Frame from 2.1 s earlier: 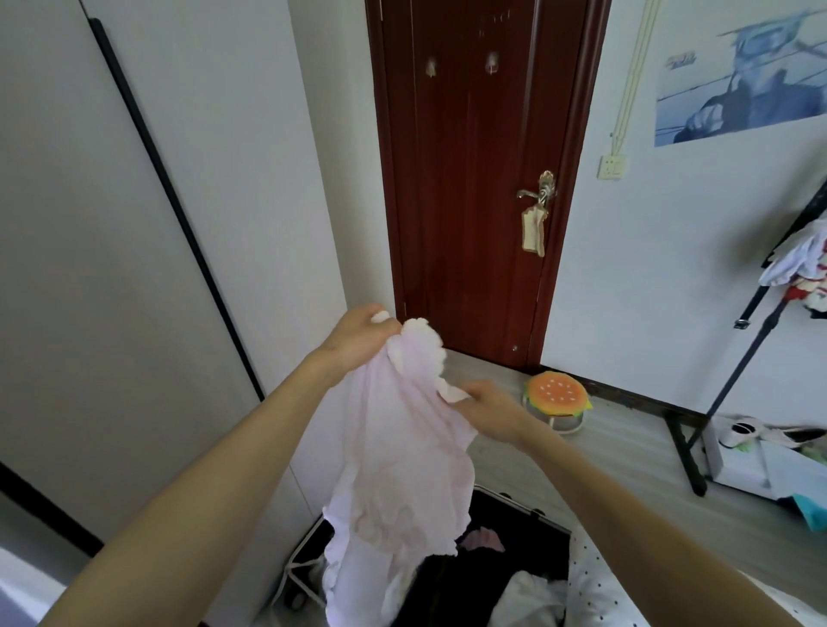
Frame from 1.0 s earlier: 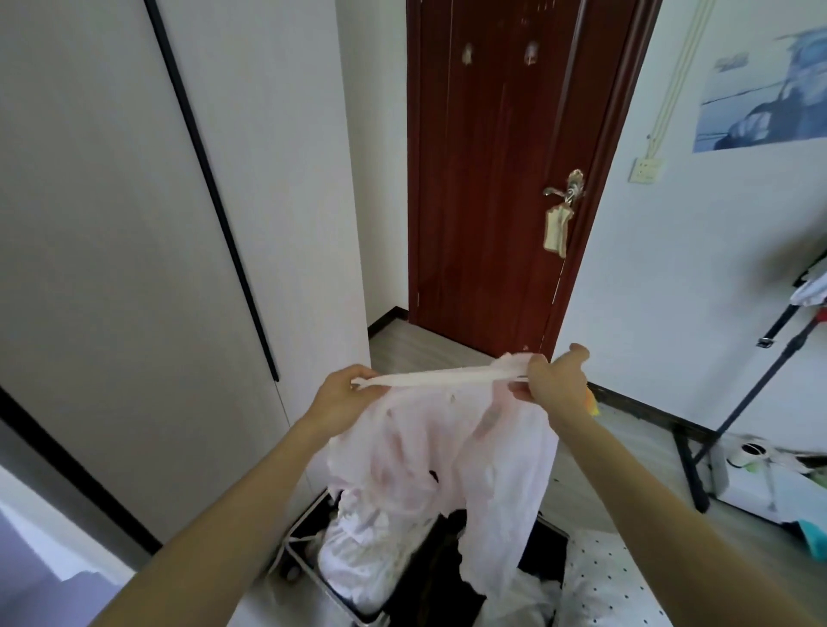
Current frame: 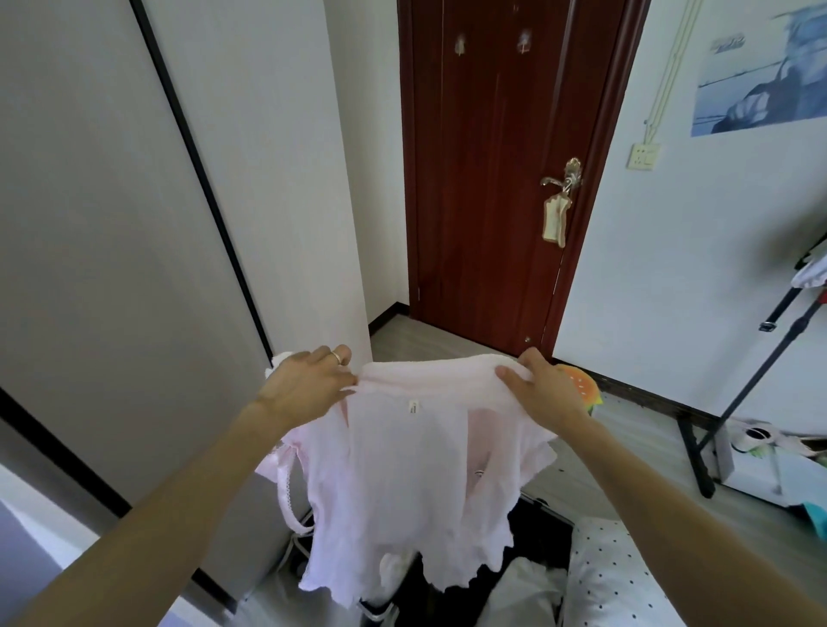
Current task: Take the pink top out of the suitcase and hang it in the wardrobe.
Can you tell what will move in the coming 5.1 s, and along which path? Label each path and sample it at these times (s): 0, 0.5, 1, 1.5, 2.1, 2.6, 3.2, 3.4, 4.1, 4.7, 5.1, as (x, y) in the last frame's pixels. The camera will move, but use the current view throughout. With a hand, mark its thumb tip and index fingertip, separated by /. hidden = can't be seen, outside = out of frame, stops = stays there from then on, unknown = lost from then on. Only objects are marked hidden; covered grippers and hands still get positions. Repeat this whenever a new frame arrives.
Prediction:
pale pink top: (411, 472) (418, 441) (360, 500) outside outside hidden hidden hidden hidden hidden hidden
left hand: (341, 403)/(337, 390) (323, 360)/(317, 359) (286, 438)/(283, 444) outside outside unknown
right hand: (500, 365)/(515, 371) (492, 369)/(495, 370) (407, 429)/(431, 444) outside outside outside outside outside outside outside outside

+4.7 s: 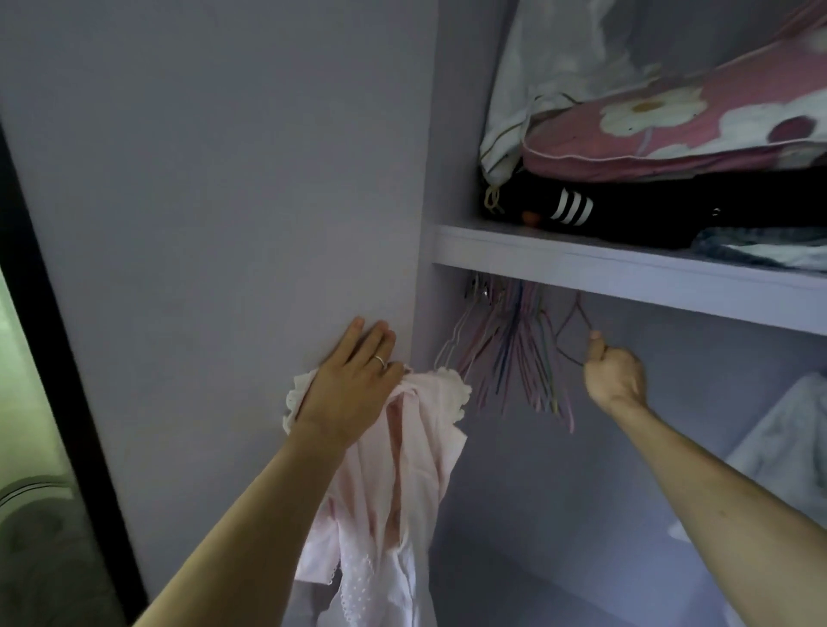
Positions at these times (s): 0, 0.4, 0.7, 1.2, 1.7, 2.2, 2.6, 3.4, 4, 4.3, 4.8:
pale pink top: (385, 489) (402, 501) (473, 595) outside outside outside hidden outside outside outside outside
coral red wire hanger: (579, 336) (605, 385) (689, 471) outside hidden hidden outside outside hidden hidden hidden
left hand: (383, 378)/(402, 346) (412, 365)/(410, 359) (517, 425)/(492, 457) outside outside outside unknown
right hand: (602, 329)/(588, 375) (616, 408)/(609, 445) (789, 530)/outside unknown

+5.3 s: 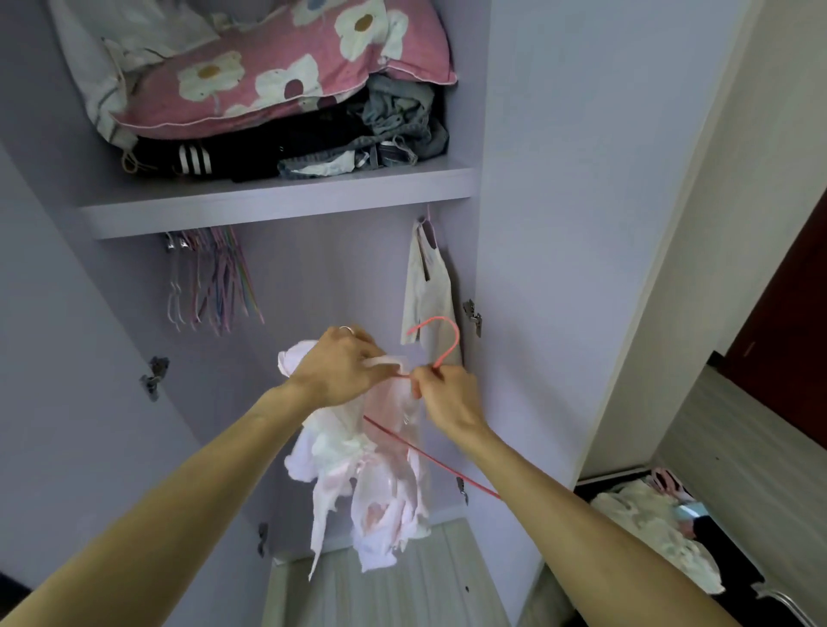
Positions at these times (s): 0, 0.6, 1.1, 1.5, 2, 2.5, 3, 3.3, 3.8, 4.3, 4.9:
pale pink top: (359, 452) (337, 422) (299, 408) (316, 418) (333, 408) (346, 408) (333, 437) (328, 440) (328, 416) (396, 370) (398, 312)
coral red wire hanger: (426, 414) (388, 299) (305, 277) (308, 333) (328, 305) (336, 316) (326, 334) (315, 347) (325, 336) (383, 286) (384, 252)
left hand: (397, 357)/(381, 367) (346, 288)/(324, 299) (243, 265)/(221, 284) (242, 345)/(228, 338) (285, 312)/(275, 318) (282, 336)/(272, 324) (303, 330)/(297, 332) (329, 331)/(320, 345) (336, 316)/(337, 326) (339, 284)/(334, 248) (343, 227)/(341, 197)
right hand: (419, 372)/(416, 399) (424, 391)/(427, 381) (406, 349)/(416, 354) (410, 307)/(409, 314) (394, 307)/(406, 274) (388, 316)/(393, 313) (371, 325)/(395, 338) (367, 342)/(379, 353) (411, 358)/(415, 365) (438, 310)/(441, 315) (417, 266)/(423, 266)

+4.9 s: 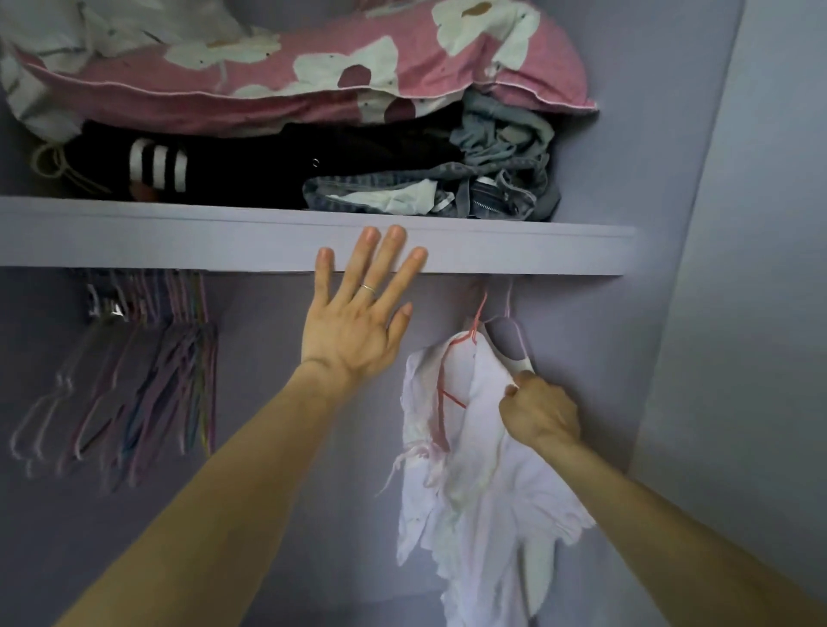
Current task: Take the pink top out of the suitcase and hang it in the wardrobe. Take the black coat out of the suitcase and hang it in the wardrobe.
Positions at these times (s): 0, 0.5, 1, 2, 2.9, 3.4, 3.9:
pale pink top: (476, 472) (457, 433) (481, 438) (492, 424) stops
coral red wire hanger: (463, 356) (457, 330) (482, 334) (494, 332) stops
left hand: (404, 300)/(413, 244) (400, 296)/(412, 248) (402, 296)/(412, 247) (602, 563)/(613, 484) unknown
right hand: (514, 386)/(519, 386) (480, 399)/(491, 394) (527, 362)/(533, 351) outside unknown

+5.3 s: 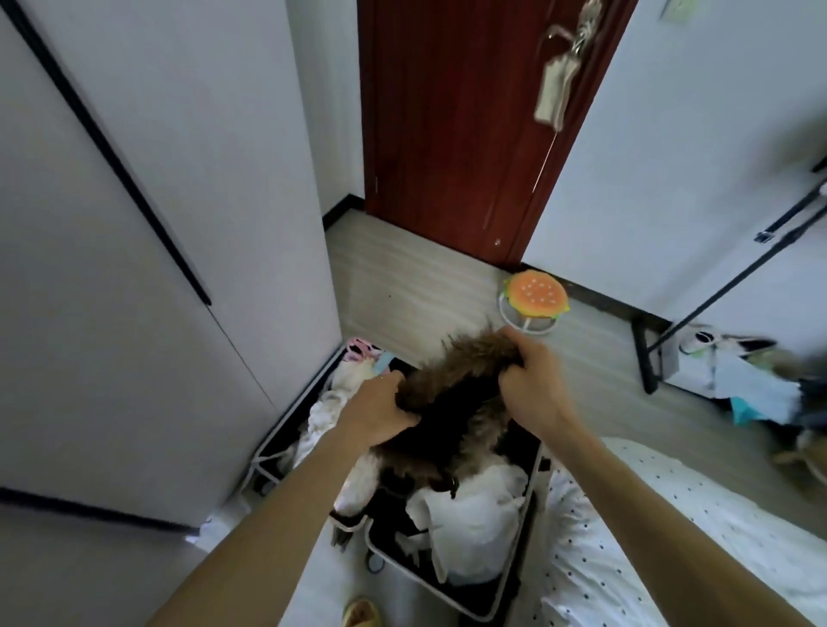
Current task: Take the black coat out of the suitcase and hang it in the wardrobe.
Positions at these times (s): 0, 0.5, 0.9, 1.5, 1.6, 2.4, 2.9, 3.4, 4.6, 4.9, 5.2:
black coat with fur trim: (450, 414) (388, 544) outside hidden hidden hidden hidden hidden hidden hidden hidden
left hand: (417, 417)/(409, 390) outside outside unknown
right hand: (508, 371)/(479, 340) (489, 484)/(457, 495) outside unknown

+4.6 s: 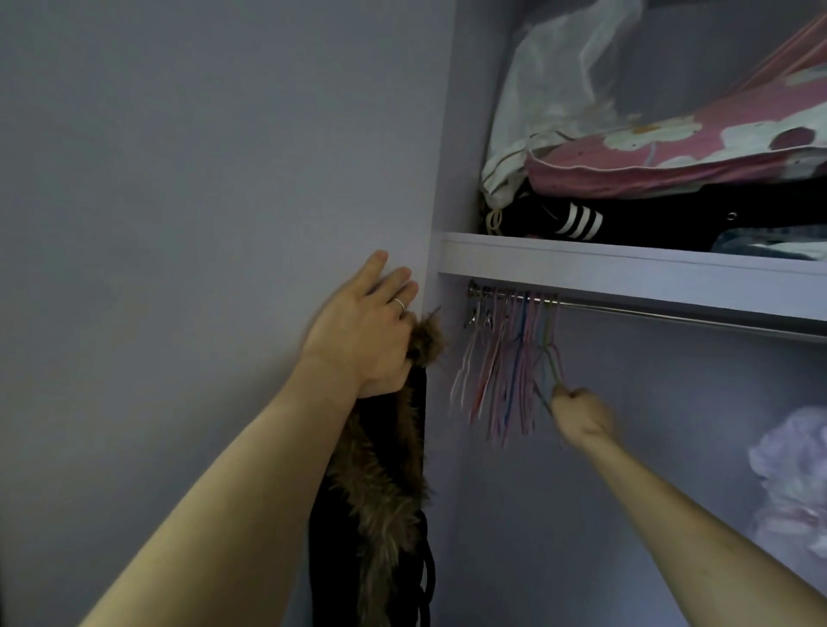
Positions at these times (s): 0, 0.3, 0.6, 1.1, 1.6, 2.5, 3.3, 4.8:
black coat with fur trim: (375, 491) (382, 473) (380, 490) outside hidden hidden outside hidden
pink plastic hanger: (553, 368) (586, 335) (634, 353) outside outside hidden hidden outside
left hand: (418, 348)/(416, 300) (424, 351)/(418, 307) (421, 343)/(382, 362) outside outside unknown
right hand: (562, 390)/(559, 412) (619, 365)/(603, 387) (682, 409)/(665, 428) outside unknown

